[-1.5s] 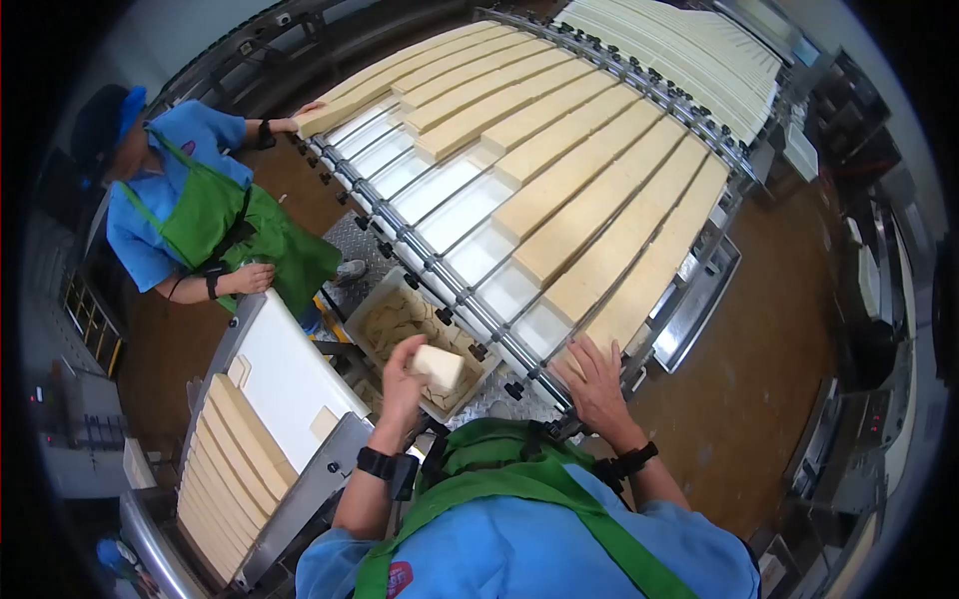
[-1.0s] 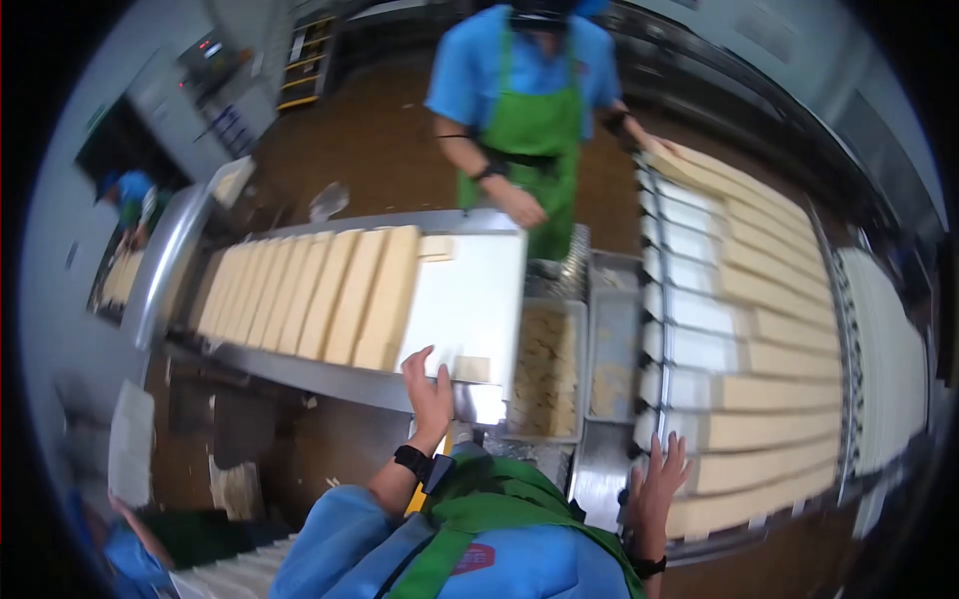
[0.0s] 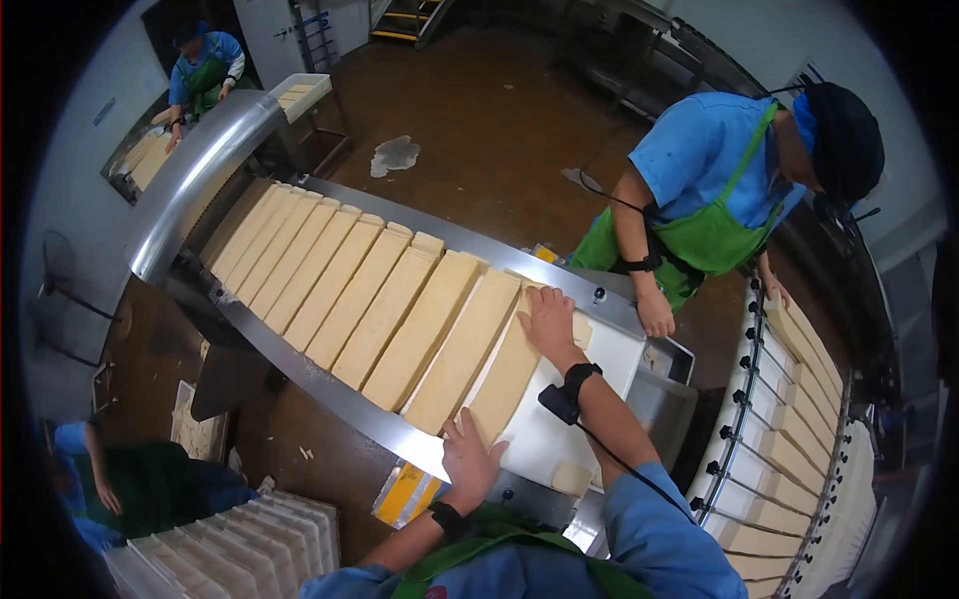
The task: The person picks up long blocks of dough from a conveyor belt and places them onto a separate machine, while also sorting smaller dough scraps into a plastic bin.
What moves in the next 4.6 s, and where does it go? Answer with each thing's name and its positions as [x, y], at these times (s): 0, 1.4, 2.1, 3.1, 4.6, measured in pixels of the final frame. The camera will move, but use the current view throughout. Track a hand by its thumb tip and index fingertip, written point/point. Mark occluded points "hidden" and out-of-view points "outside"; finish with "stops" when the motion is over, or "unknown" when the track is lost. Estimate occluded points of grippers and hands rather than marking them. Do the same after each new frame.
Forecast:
long dough block: [509, 371] [752, 466] [771, 479] stops
long dough block: hidden hidden hidden [519, 378] [485, 369]
left hand: [503, 445]/[464, 411] [736, 472]/[763, 448] [752, 463]/[762, 437] [624, 470]/[634, 451] [471, 437]/[431, 411]
right hand: [521, 315]/[533, 293] [772, 468]/[774, 473] [765, 469]/[779, 468] [738, 461]/[743, 448] [517, 322]/[522, 296]

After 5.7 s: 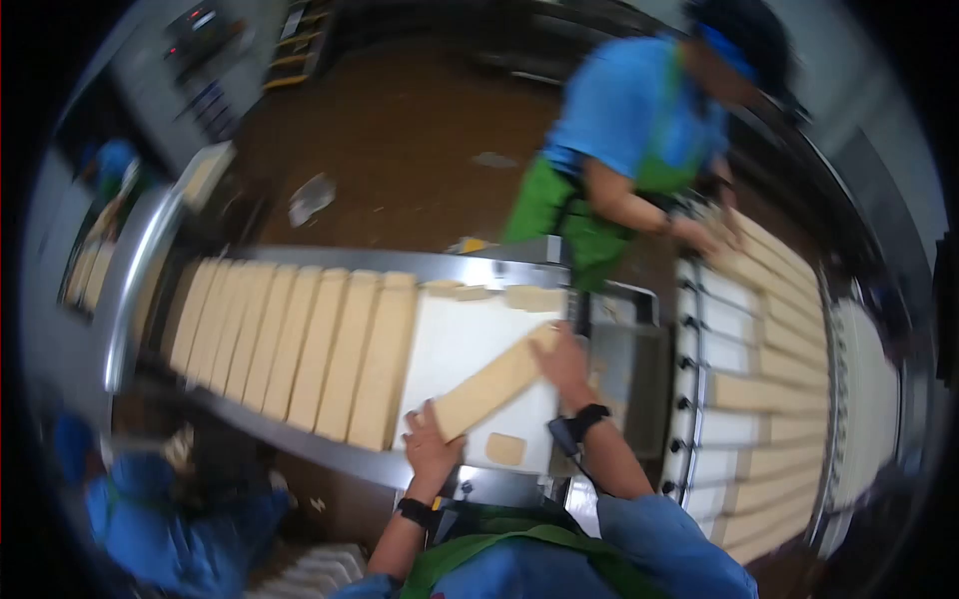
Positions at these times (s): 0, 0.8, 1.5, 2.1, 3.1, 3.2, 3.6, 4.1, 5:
long dough block: [494, 383] [720, 427] [739, 428] stops
long dough block: hidden hidden hidden [405, 377] [408, 377] [439, 384] [510, 395] [736, 476] [772, 486]
left hand: [460, 440]/[428, 402] [715, 446]/[726, 415] [706, 428]/[729, 400] [464, 438]/[459, 418] [415, 435]/[374, 416] [426, 436]/[389, 406] [445, 432]/[430, 397] [679, 493]/[703, 456] [713, 475]/[739, 460]
right hand: [530, 341]/[552, 332] [763, 419]/[767, 422] [716, 434]/[734, 410] [704, 416]/[719, 394] [436, 315]/[455, 297] [483, 327]/[508, 312] [541, 372]/[570, 359] [761, 462]/[768, 460] [706, 484]/[730, 466]

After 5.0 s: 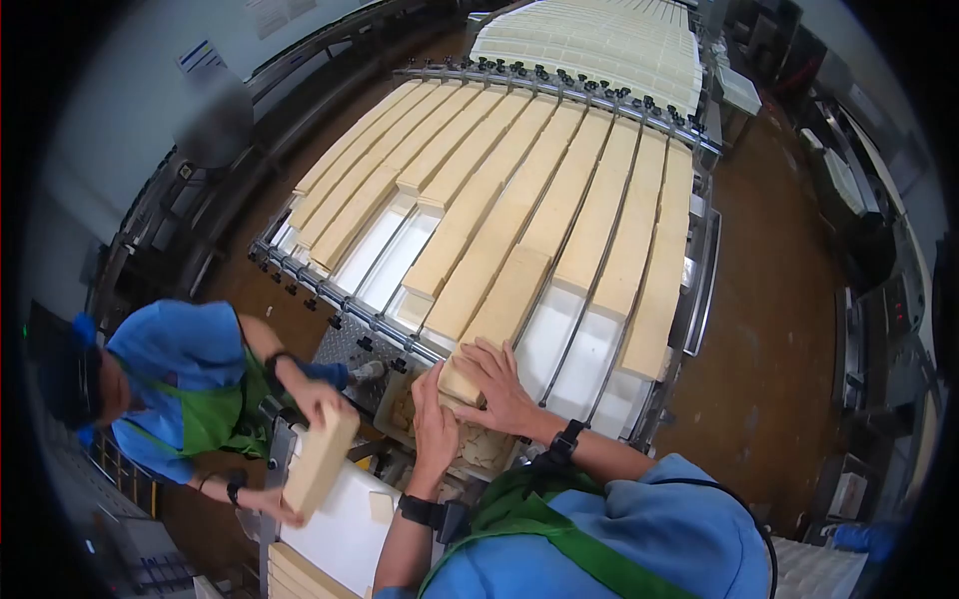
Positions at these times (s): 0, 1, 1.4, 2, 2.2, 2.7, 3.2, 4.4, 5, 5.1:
long dough block: [499, 317] [482, 330] [484, 328] [491, 319] [495, 321] [498, 316] [499, 313] [509, 299] stops
small dough chunk: hidden hidden hidden [474, 390] [572, 337] [598, 311] [596, 311] hidden hidden hidden
left hand: [441, 405]/[439, 362] [450, 436]/[446, 416] [457, 419]/[456, 399] [455, 409]/[454, 383] [458, 399]/[454, 377] [468, 393]/[459, 373] [473, 384]/[461, 364] [394, 515]/[413, 496] [391, 553]/[407, 532] [386, 560]/[398, 539]
right hand: [456, 410]/[458, 360] [462, 406]/[459, 373] [458, 401]/[458, 371] [474, 405]/[481, 376] [571, 349]/[588, 315] [594, 327]/[598, 300] [596, 320]/[605, 281] [473, 376]/[466, 372] [480, 365]/[480, 363] [485, 359]/[483, 355]

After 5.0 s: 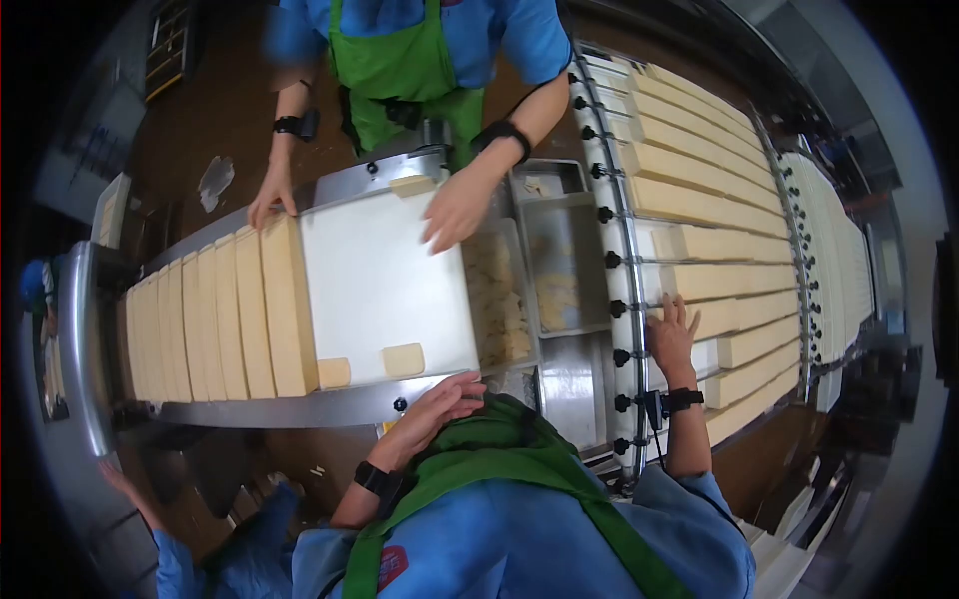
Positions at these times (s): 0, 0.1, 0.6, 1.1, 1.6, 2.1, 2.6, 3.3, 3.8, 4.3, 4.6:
long dough block: [253, 314] [253, 314] [253, 314] [256, 316] [285, 306] [385, 294] [696, 374] [738, 364] [729, 367] [738, 371] [726, 377]
small dough chunk: hidden hidden hidden hidden hidden hidden hidden [655, 367] [579, 342] hidden hidden
left hand: [458, 384]/[476, 375] [440, 383]/[458, 371] [274, 401]/[259, 408] [285, 374]/[250, 376] [298, 364]/[258, 355] [338, 346]/[312, 313] [641, 403]/[661, 358] [655, 376]/[663, 343] [573, 347]/[587, 312] [467, 367]/[470, 343] [430, 361]/[429, 341]
right hand: [649, 329]/[648, 327] [653, 329]/[650, 323] [347, 300]/[318, 282] [259, 257]/[262, 233] [299, 241]/[315, 219] [428, 274]/[460, 248] [737, 358]/[743, 357] [666, 380]/[689, 353] [657, 382]/[661, 367] [660, 382]/[658, 369] [654, 378]/[670, 351]

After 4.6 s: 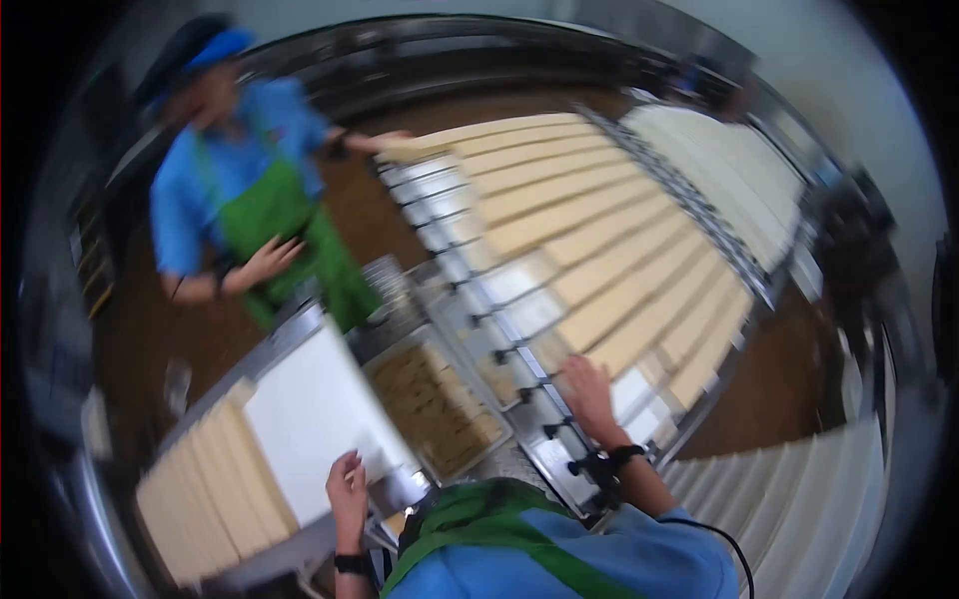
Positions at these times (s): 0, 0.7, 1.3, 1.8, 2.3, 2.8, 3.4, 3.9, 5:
long dough block: [258, 467] [276, 453] [304, 444] [336, 434] [535, 396] [590, 419] [615, 398] [620, 397] [643, 380]
left hand: [359, 468]/[352, 453] [289, 513]/[260, 522] [295, 499]/[264, 502] [324, 484]/[292, 463] [491, 435]/[488, 388] [581, 447]/[582, 412] [600, 425]/[586, 395] [565, 431]/[579, 395] [392, 488]/[386, 473]
right hand: [565, 395]/[563, 364] [242, 425]/[231, 408] [257, 404]/[260, 382] [330, 391]/[346, 367] [616, 363]/[634, 356] [633, 360]/[650, 363] [639, 385]/[657, 366] [596, 439]/[588, 420] [584, 435]/[577, 402]

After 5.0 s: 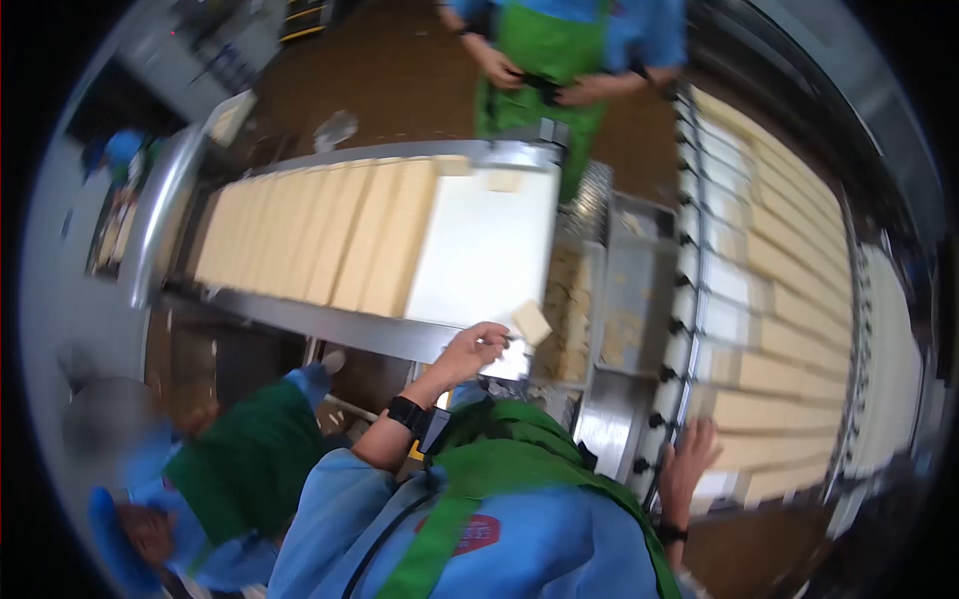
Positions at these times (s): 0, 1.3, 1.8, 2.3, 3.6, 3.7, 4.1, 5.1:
long dough block: [399, 240] [433, 246] [482, 251] [641, 340] [719, 490] [721, 490] [730, 492] [733, 488]
small dough chunk: hidden hidden hidden hidden [662, 499] [661, 496] [619, 373] hidden
left hand: [500, 350]/[505, 333] [415, 304]/[377, 283] [444, 301]/[410, 267] [575, 329]/[594, 291] [661, 492]/[705, 469] [658, 488]/[703, 473] [610, 375]/[631, 346] [569, 348]/[576, 323]
right hand: [672, 450]/[695, 420] [433, 188]/[444, 167] [506, 196]/[528, 178] [711, 355]/[739, 363] [669, 497]/[701, 478] [667, 498]/[693, 482] [664, 498]/[670, 492] [663, 491]/[684, 468]

